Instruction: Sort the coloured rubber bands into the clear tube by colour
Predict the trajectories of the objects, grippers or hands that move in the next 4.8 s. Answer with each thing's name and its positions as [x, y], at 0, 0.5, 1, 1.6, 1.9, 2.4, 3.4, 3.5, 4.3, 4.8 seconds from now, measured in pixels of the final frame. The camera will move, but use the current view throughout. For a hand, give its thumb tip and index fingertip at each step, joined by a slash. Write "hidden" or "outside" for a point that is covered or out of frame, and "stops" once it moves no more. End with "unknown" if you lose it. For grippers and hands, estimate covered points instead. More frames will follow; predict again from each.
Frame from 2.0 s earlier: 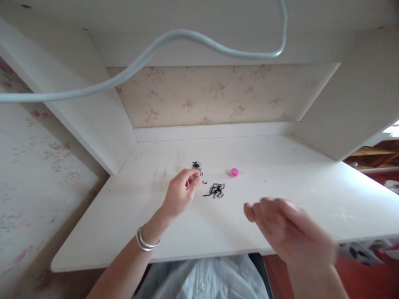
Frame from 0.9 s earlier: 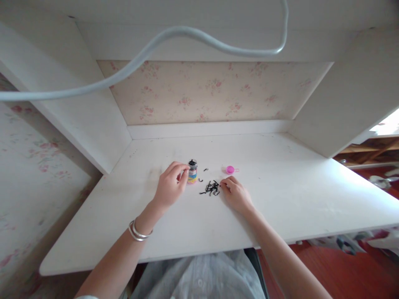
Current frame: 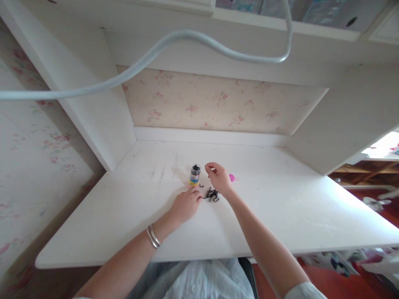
black rubber band: [211, 169] [197, 164] [196, 165] [196, 165] [195, 166] hidden hidden hidden hidden hidden
black rubber band: hidden [220, 192] [220, 192] [220, 192] [220, 192] [220, 192] [221, 192] [222, 192] [197, 164] [195, 165]
left hand: [202, 197]/[202, 200] [201, 196]/[201, 199] [201, 197]/[201, 199] [201, 197]/[200, 199] [201, 198]/[200, 200] [201, 193]/[203, 194] [191, 161]/[192, 162] [191, 167]/[192, 167] [206, 200]/[207, 199] [210, 205]/[211, 204]
right hand: [207, 167]/[204, 168] [199, 163]/[198, 164] [200, 163]/[198, 165] [201, 164]/[199, 166] [201, 166]/[197, 168] [202, 164]/[200, 165] [227, 193]/[222, 192] [227, 193]/[223, 193] [202, 164]/[199, 165] [199, 165]/[196, 165]

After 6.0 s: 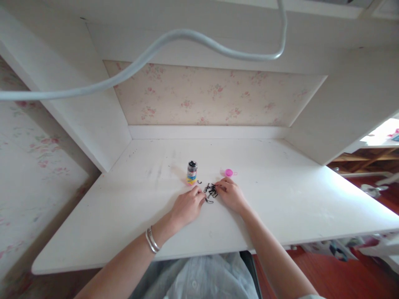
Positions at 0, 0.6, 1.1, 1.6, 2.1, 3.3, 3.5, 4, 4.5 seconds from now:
black rubber band: [214, 184] [217, 182] [217, 181] [220, 180] [222, 178] [191, 167] hidden hidden hidden
left hand: [205, 201]/[206, 199] [207, 201]/[207, 202] [201, 188]/[203, 187] [190, 164]/[191, 162] [188, 165]/[189, 162] [194, 176]/[193, 167] [194, 176]/[194, 167] [194, 176]/[192, 166] [193, 178]/[188, 165]
right hand: [218, 187]/[214, 186] [222, 182]/[219, 183] [223, 182]/[219, 181] [224, 181]/[220, 180] [225, 179]/[223, 178] [208, 171]/[193, 167] [206, 173]/[192, 170] [207, 169]/[192, 165] [224, 181]/[219, 178]

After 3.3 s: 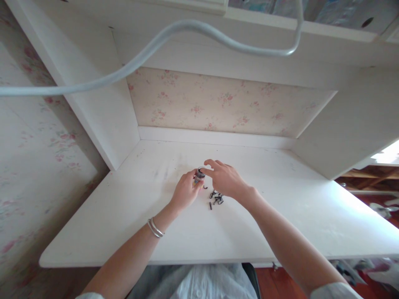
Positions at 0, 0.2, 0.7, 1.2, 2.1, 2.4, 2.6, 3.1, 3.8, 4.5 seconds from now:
black rubber band: [211, 206] [211, 206] [211, 206] [211, 206] [214, 203] [212, 184] [206, 167] hidden hidden hidden
black rubber band: hidden hidden hidden [222, 189] [225, 191] [227, 189] [228, 187] [230, 185] [203, 167] [203, 169]
left hand: [202, 181]/[202, 172] [202, 181]/[203, 172] [202, 181]/[201, 171] [201, 183]/[197, 169] [211, 202]/[210, 205] [205, 186]/[207, 184] [200, 171]/[200, 168] [196, 169]/[197, 168] [217, 209]/[217, 206] [215, 204]/[213, 207]
right hand: [217, 177]/[202, 172] [215, 179]/[201, 175] [216, 175]/[201, 170] [231, 189]/[225, 185] [230, 191]/[226, 192] [232, 190]/[229, 191] [233, 189]/[230, 190] [234, 187]/[231, 188] [210, 166]/[207, 168] [209, 169]/[204, 170]

